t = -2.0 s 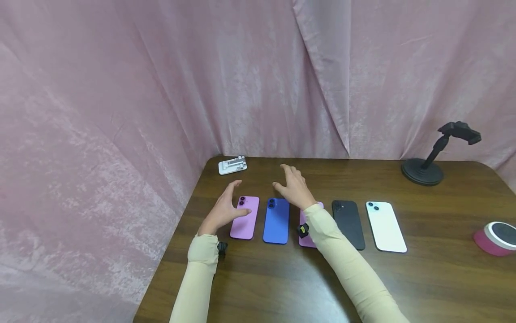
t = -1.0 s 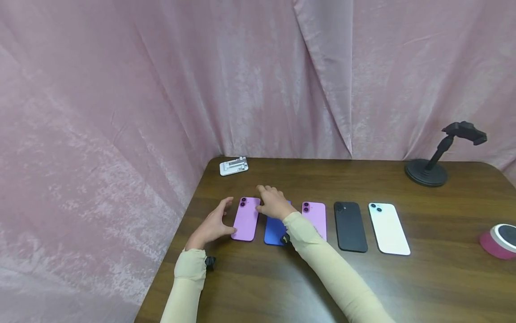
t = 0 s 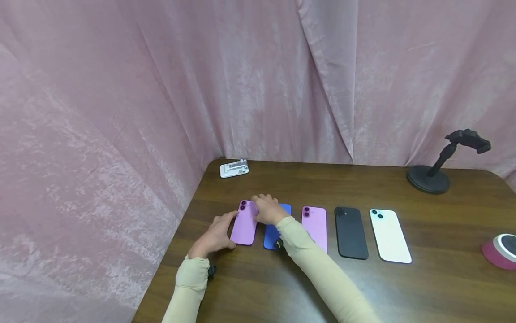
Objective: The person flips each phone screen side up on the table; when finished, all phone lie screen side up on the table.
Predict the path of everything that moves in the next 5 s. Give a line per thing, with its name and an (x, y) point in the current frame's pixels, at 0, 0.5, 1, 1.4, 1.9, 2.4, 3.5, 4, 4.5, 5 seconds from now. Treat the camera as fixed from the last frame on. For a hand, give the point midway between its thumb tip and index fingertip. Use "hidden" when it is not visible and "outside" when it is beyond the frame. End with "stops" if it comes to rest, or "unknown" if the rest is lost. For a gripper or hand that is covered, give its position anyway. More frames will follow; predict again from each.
pink phone: (245, 223) (245, 223) (244, 222) (245, 221) (246, 221) (246, 219) (245, 215) (242, 212) (239, 214) (238, 215)
left hand: (235, 228) (235, 230) (235, 230) (236, 229) (238, 230) (244, 227) (243, 221) (237, 220) (233, 220) (228, 220)
right hand: (251, 209) (251, 209) (250, 206) (250, 202) (250, 203) (250, 203) (245, 197) (244, 200) (243, 202) (243, 204)

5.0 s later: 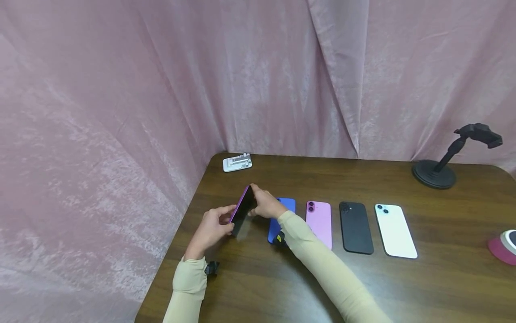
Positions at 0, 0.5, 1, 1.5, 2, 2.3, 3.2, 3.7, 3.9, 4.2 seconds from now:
pink phone: (243, 210) (242, 212) (244, 213) (247, 213) (248, 215) (247, 217) (253, 218) stops
left hand: (232, 215) (230, 217) (232, 220) (234, 222) (237, 225) (237, 226) (242, 218) (256, 212) (263, 212) (273, 219)
right hand: (247, 199) (249, 200) (250, 200) (252, 202) (252, 203) (252, 204) (255, 194) (270, 189) (276, 190) (281, 193)

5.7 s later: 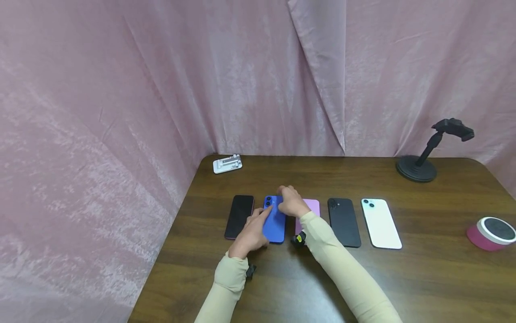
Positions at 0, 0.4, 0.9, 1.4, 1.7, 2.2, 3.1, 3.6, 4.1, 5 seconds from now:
left hand: (267, 224) (276, 223) (277, 217) (273, 217) (271, 218) (267, 217) (262, 219) stops

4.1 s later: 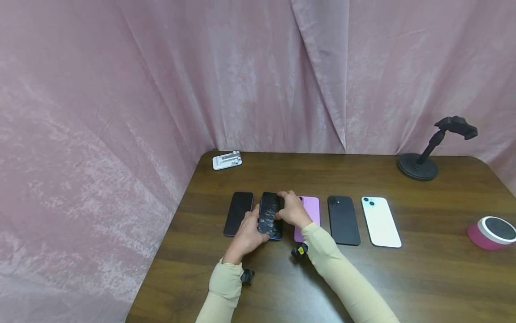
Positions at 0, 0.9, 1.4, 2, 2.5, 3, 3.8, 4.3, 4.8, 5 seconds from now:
left hand: (262, 220) (262, 220) (261, 221) (265, 214) (279, 208) (292, 214) (302, 227) (301, 230) (296, 225) (297, 229)
right hand: (274, 205) (274, 206) (274, 206) (275, 198) (286, 190) (298, 190) (306, 201) stops

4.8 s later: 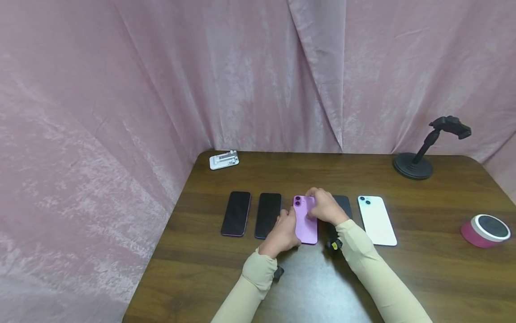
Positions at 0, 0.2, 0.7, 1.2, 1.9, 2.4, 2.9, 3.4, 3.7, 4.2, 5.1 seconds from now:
pink phone: (306, 220) (305, 218) (303, 216) (306, 215) (306, 211) (303, 211) (299, 210) (299, 213) stops
left hand: (293, 224) (294, 228) (294, 229) (304, 225) (309, 219) (304, 218) (300, 216) (296, 215) (295, 215) (294, 219) (292, 223)
right hand: (305, 206) (305, 204) (308, 200) (312, 197) (311, 192) (303, 195) (298, 202) (299, 204) (301, 205) (305, 208) (306, 209)

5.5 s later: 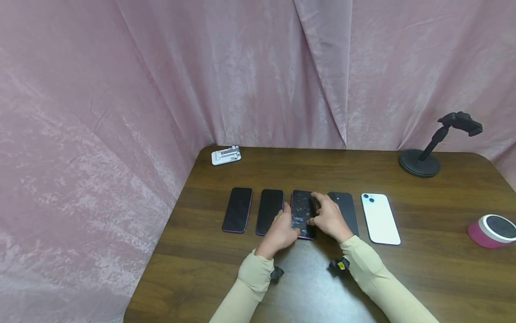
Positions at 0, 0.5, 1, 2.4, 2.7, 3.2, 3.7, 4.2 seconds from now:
left hand: (289, 214) (294, 215) (295, 212) (330, 212) (336, 220) (335, 225) (334, 229) (332, 229)
right hand: (308, 207) (309, 208) (309, 205) (342, 187) (341, 193) (340, 199) (340, 201) (341, 203)

